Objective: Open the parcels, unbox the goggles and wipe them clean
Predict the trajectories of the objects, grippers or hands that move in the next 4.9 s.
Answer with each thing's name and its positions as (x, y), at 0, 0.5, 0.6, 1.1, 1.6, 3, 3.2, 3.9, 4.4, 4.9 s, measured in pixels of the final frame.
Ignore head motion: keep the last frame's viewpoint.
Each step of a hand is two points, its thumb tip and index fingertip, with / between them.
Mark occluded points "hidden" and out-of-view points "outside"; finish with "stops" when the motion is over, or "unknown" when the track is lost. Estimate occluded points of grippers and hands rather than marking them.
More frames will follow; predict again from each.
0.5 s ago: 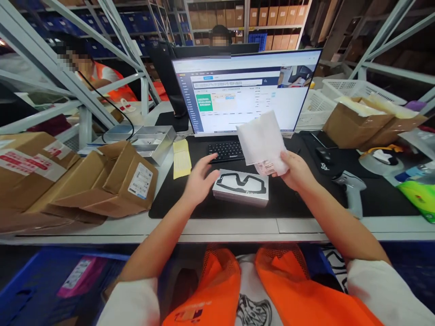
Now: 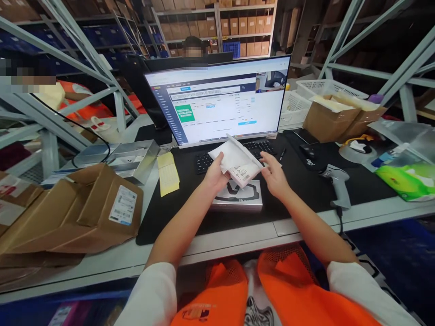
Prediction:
white pouch with label: (236, 161) (227, 152) (228, 152) (230, 154) (252, 170) hidden hidden hidden hidden hidden
silver goggles box: (237, 195) (237, 195) (237, 195) (237, 195) (237, 195) (237, 195) (237, 195) (241, 171) (215, 149) (118, 135)
gray barcode scanner: (338, 183) (335, 181) (334, 180) (294, 187) (327, 178) (332, 184) stops
left hand: (223, 153)/(229, 152) (216, 149)/(221, 146) (215, 149)/(220, 148) (217, 153)/(218, 149) (235, 161)/(240, 161) unknown
right hand: (265, 166)/(262, 153) (327, 186)/(342, 188) (328, 184)/(342, 185) (292, 202)/(293, 198) (323, 177)/(331, 182) outside outside (262, 164)/(255, 169) (241, 135)/(234, 135) (138, 121)/(154, 106)

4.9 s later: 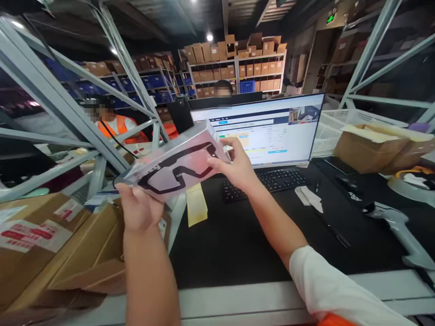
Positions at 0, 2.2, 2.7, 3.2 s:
silver goggles box: (177, 166) (191, 155) (177, 158) (177, 152)
right hand: (210, 157)/(218, 141) (241, 157)/(231, 142) (240, 153)/(229, 144) (227, 166)/(230, 134)

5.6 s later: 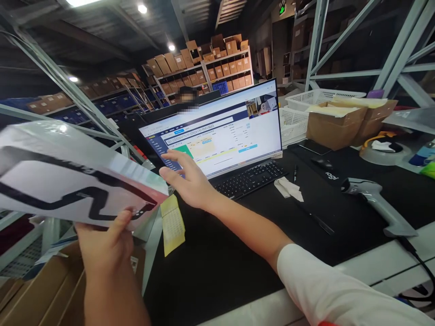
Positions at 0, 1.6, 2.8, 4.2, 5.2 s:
silver goggles box: (78, 181) (226, 207) (290, 245) (235, 223) (367, 302)
gray barcode scanner: (375, 202) hidden (402, 198) (399, 194) (399, 194)
black computer mouse: (322, 164) (322, 164) (322, 164) (322, 161) (333, 165)
left hand: (143, 208)/(108, 195) (211, 206)/(228, 203) (272, 260)/(276, 239) (228, 232)/(228, 222) outside/(277, 270)

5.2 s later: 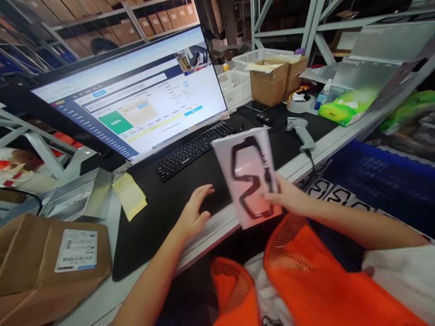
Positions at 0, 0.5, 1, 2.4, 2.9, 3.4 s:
silver goggles box: (247, 177) (329, 185) outside (233, 199) (222, 185) (222, 184)
left hand: (211, 212)/(209, 187) (212, 194)/(212, 184) (265, 221)/(265, 195) (230, 212)/(235, 195) (215, 188)/(227, 185) (210, 185)/(223, 184)

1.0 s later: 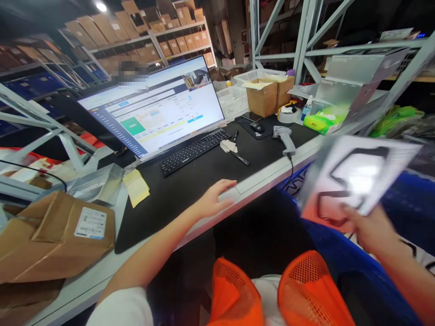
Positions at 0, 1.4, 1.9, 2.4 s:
silver goggles box: (357, 179) (212, 184) (207, 176) (209, 177)
left hand: (233, 201)/(236, 182) (206, 190)/(215, 182) (200, 176)/(212, 177) (198, 176)/(210, 177)
right hand: (337, 200)/(338, 189) (223, 192)/(227, 164) (252, 133)/(253, 129) (248, 129)/(247, 124)

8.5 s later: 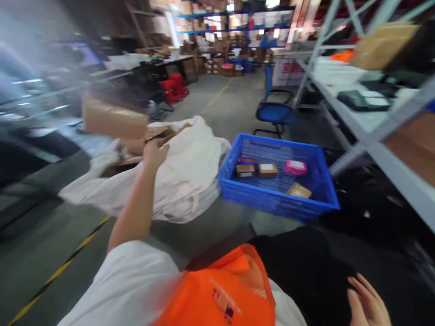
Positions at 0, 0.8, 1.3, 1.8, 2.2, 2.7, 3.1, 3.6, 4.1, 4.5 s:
left hand: (174, 140)/(165, 143) outside outside outside outside unknown
right hand: (352, 296)/(349, 287) outside unknown

